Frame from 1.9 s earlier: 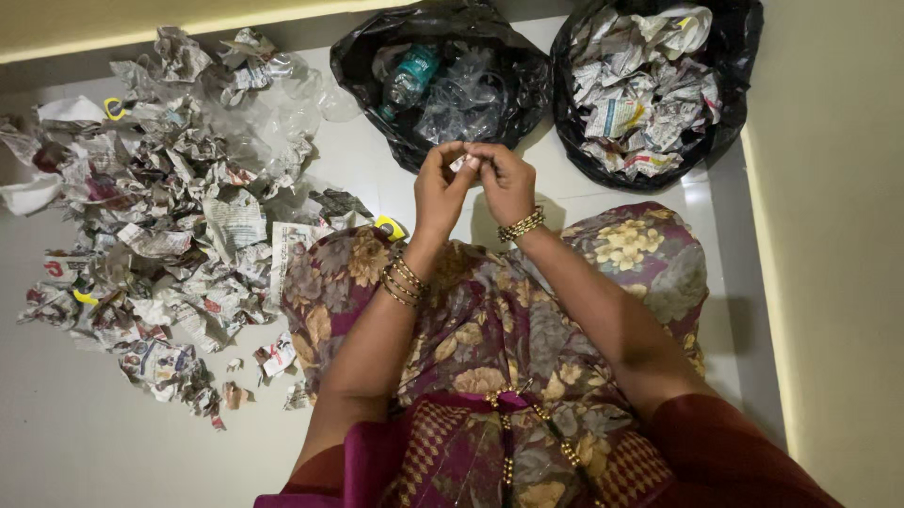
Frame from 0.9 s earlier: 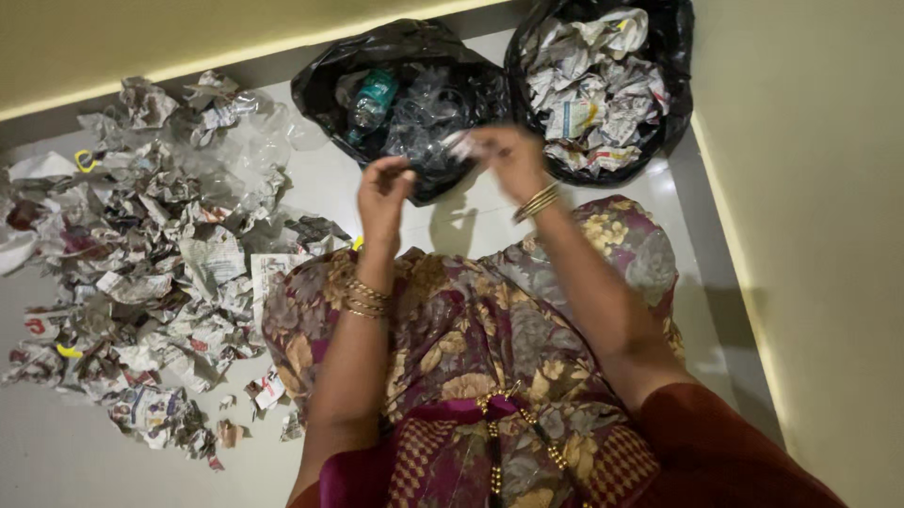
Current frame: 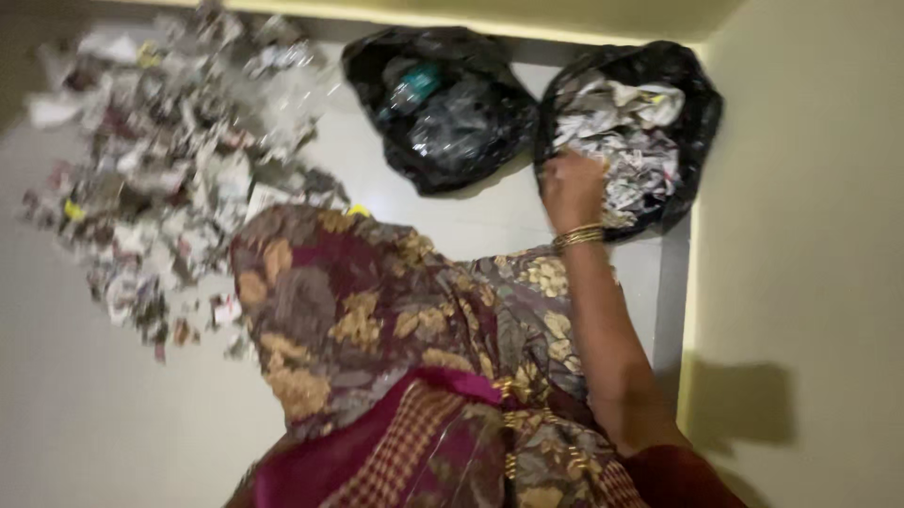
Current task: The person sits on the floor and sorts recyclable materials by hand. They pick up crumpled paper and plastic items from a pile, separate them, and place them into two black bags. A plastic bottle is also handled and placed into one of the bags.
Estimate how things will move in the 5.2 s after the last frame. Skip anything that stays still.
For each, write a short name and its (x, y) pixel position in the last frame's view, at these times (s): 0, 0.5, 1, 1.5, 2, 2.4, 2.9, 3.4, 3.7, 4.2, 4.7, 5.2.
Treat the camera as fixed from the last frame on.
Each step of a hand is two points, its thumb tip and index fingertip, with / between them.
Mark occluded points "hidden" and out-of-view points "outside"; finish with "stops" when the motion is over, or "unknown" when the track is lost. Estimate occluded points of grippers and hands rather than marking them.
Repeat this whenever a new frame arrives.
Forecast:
crushed clear plastic bottle with teal label: hidden hidden hidden hidden hidden (141, 203) (141, 203) (141, 203) (226, 174) (239, 159) (356, 171) (369, 171)
left hand: (270, 391)/(269, 387) (326, 413)/(329, 413) (339, 405)/(344, 408) (321, 371)/(327, 377) (202, 269)/(192, 281) (261, 183)/(186, 157) (243, 143)/(209, 125) (274, 199)/(281, 189) (260, 157)/(266, 142) (261, 77)/(258, 91) (386, 147)/(389, 126) (413, 156)/(392, 132)
right hand: (554, 173)/(550, 172) (469, 211)/(468, 203) (469, 223)/(467, 216) (466, 231)/(467, 225) (465, 265)/(456, 247) (444, 288)/(423, 274) (440, 289)/(425, 279) (436, 288)/(425, 278) (435, 288)/(425, 276) (438, 231)/(434, 199) (440, 224)/(450, 189) (444, 223)/(464, 184)

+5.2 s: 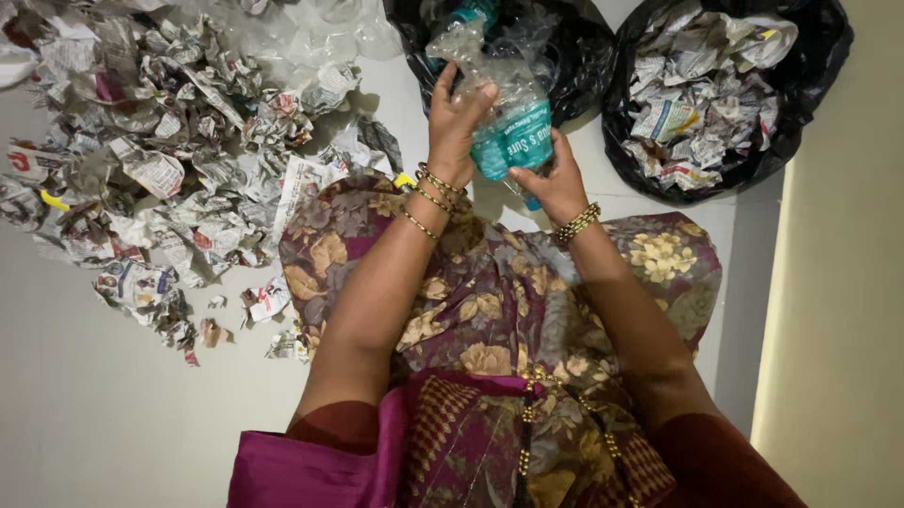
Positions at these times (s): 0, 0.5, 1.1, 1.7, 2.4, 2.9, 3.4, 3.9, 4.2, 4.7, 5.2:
crushed clear plastic bottle with teal label: (500, 113) (498, 118) (507, 107) (511, 96) (476, 97) (505, 104) (500, 110) (488, 113) (471, 120) (472, 124) (514, 109)
left hand: (492, 93)/(458, 63) (466, 88)/(450, 72) (483, 90)/(462, 60) (520, 126)/(461, 94) (466, 104)/(457, 90) (484, 106)/(477, 97) (482, 120)/(467, 118) (460, 92)/(444, 69) (416, 83)/(426, 71) (419, 90)/(433, 74) (500, 120)/(475, 88)
right hand: (511, 173)/(534, 129) (503, 175)/(529, 131) (506, 179)/(516, 148) (510, 175)/(542, 134) (514, 167)/(504, 141) (523, 168)/(515, 137) (503, 182)/(511, 157) (506, 180)/(521, 145) (501, 185)/(510, 158) (502, 192)/(505, 165) (522, 169)/(527, 140)

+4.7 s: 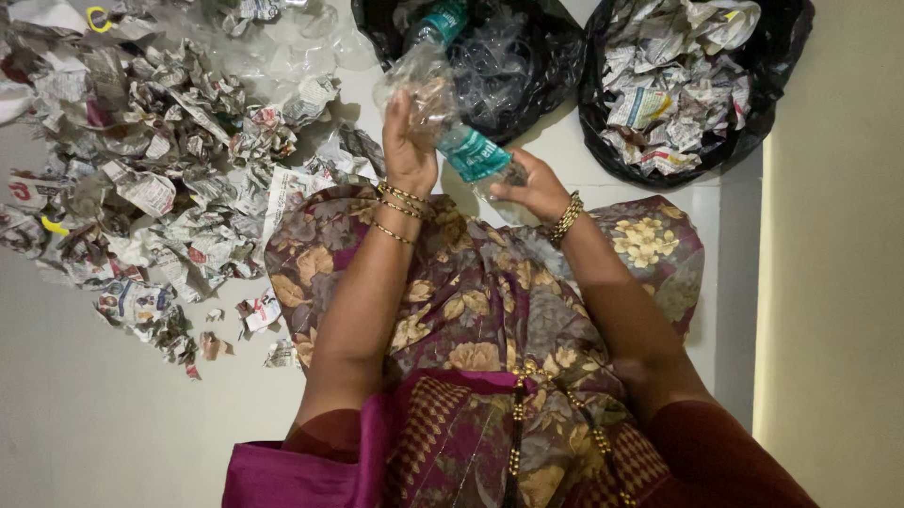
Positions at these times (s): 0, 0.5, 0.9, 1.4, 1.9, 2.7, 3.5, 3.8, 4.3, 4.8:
crushed clear plastic bottle with teal label: (449, 127) (490, 110) (490, 113) (508, 133) (505, 125) (465, 53) (436, 43) stops
black bag of plastic waste: (473, 59) (473, 59) (473, 59) (473, 59) (473, 59) (463, 51) (494, 30) (492, 45) (499, 40) (507, 35)
left hand: (398, 97)/(412, 80) (481, 120)/(455, 91) (477, 120)/(462, 99) (502, 140)/(484, 115) (493, 140)/(470, 102) (449, 102)/(447, 78) (468, 98)/(448, 74) (467, 97)/(443, 74) (454, 108)/(432, 84) (469, 128)/(455, 102)
right hand: (490, 191)/(491, 164) (507, 168)/(512, 139) (522, 160)/(525, 125) (521, 150)/(531, 129) (525, 149)/(543, 111) (508, 47)/(495, 29) (478, 40)/outside (581, 14)/outside unknown

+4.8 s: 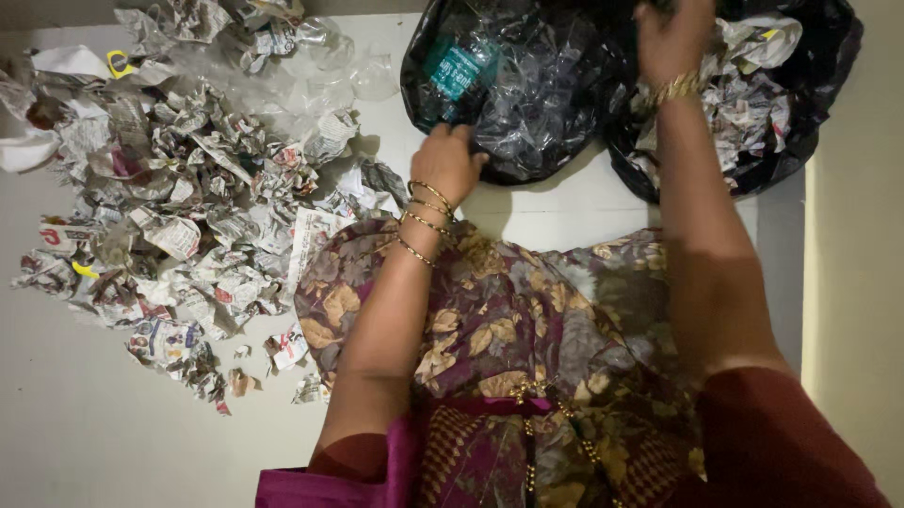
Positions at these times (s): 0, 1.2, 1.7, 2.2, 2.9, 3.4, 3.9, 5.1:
black bag of plastic waste: (517, 82) (501, 110) (489, 131) stops
crumpled newspaper piece: hidden hidden hidden (293, 149) (360, 101) (515, 185) (493, 193) (512, 202)
left hand: (485, 162)/(470, 137) (450, 140)/(428, 129) (370, 129)/(358, 99) (330, 141)/(318, 125) (365, 116)/(361, 122) (508, 192)/(506, 188) (492, 190)/(488, 178) (511, 211)/(508, 200)
right hand: (653, 31)/(643, 4) (538, 177)/(560, 137) (484, 278)/(484, 269) (485, 287)/(475, 275) (473, 276)/(468, 267) (525, 188)/(521, 171) (496, 219)/(505, 175) (520, 196)/(511, 188)

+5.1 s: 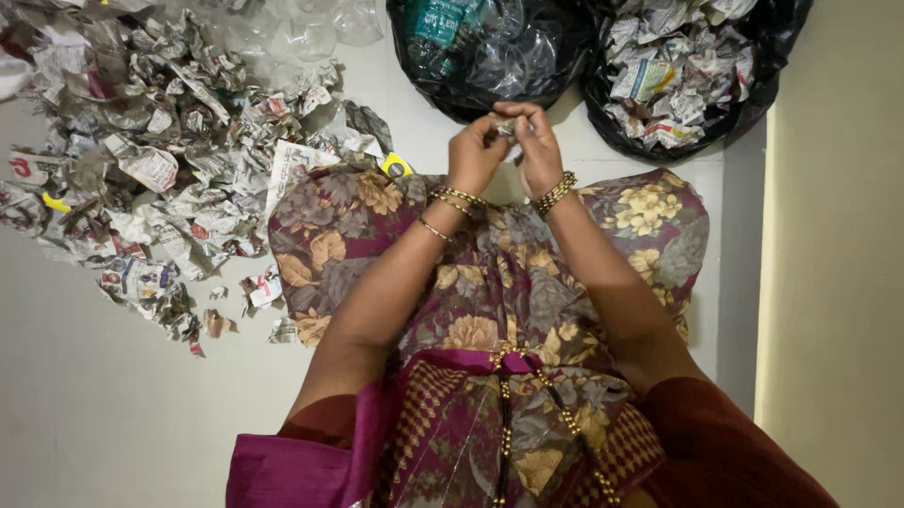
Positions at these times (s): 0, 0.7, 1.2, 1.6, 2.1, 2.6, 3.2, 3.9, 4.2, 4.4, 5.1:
crumpled newspaper piece: (508, 128) (520, 129) (521, 131) (522, 141) (526, 135) (503, 130) (485, 125) (507, 125) (503, 129) (499, 123) (744, 60)
left hand: (507, 140)/(505, 128) (506, 134)/(498, 117) (513, 143)/(504, 125) (514, 145)/(510, 127) (523, 149)/(512, 127) (502, 135)/(500, 116) (480, 117)/(478, 112) (499, 120)/(498, 113) (504, 125)/(497, 107) (497, 120)/(492, 111) (523, 170)/(516, 156)
right hand: (518, 119)/(509, 112) (511, 124)/(518, 116) (518, 121)/(522, 113) (545, 107)/(532, 124) (554, 104)/(534, 121) (533, 115)/(507, 96) (482, 153)/(494, 97) (506, 127)/(502, 112) (512, 121)/(505, 110) (507, 128)/(504, 106) (728, 55)/(744, 51)

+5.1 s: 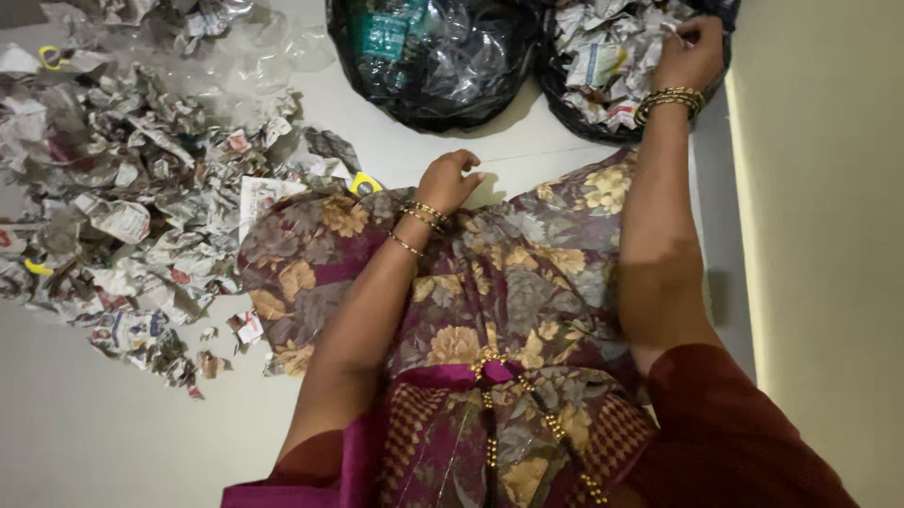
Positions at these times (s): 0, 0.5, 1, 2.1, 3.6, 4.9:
left hand: (482, 176)/(474, 163) (540, 136)/(541, 134) (581, 127)/(586, 121) (459, 308)/(465, 277) (370, 490)/(382, 429) (363, 178)/(355, 162)
right hand: (669, 34)/(683, 28) (695, 32)/(709, 21) (586, 111)/(606, 53) (516, 119)/(508, 113) (446, 263)/(434, 249) (452, 206)/(433, 196)

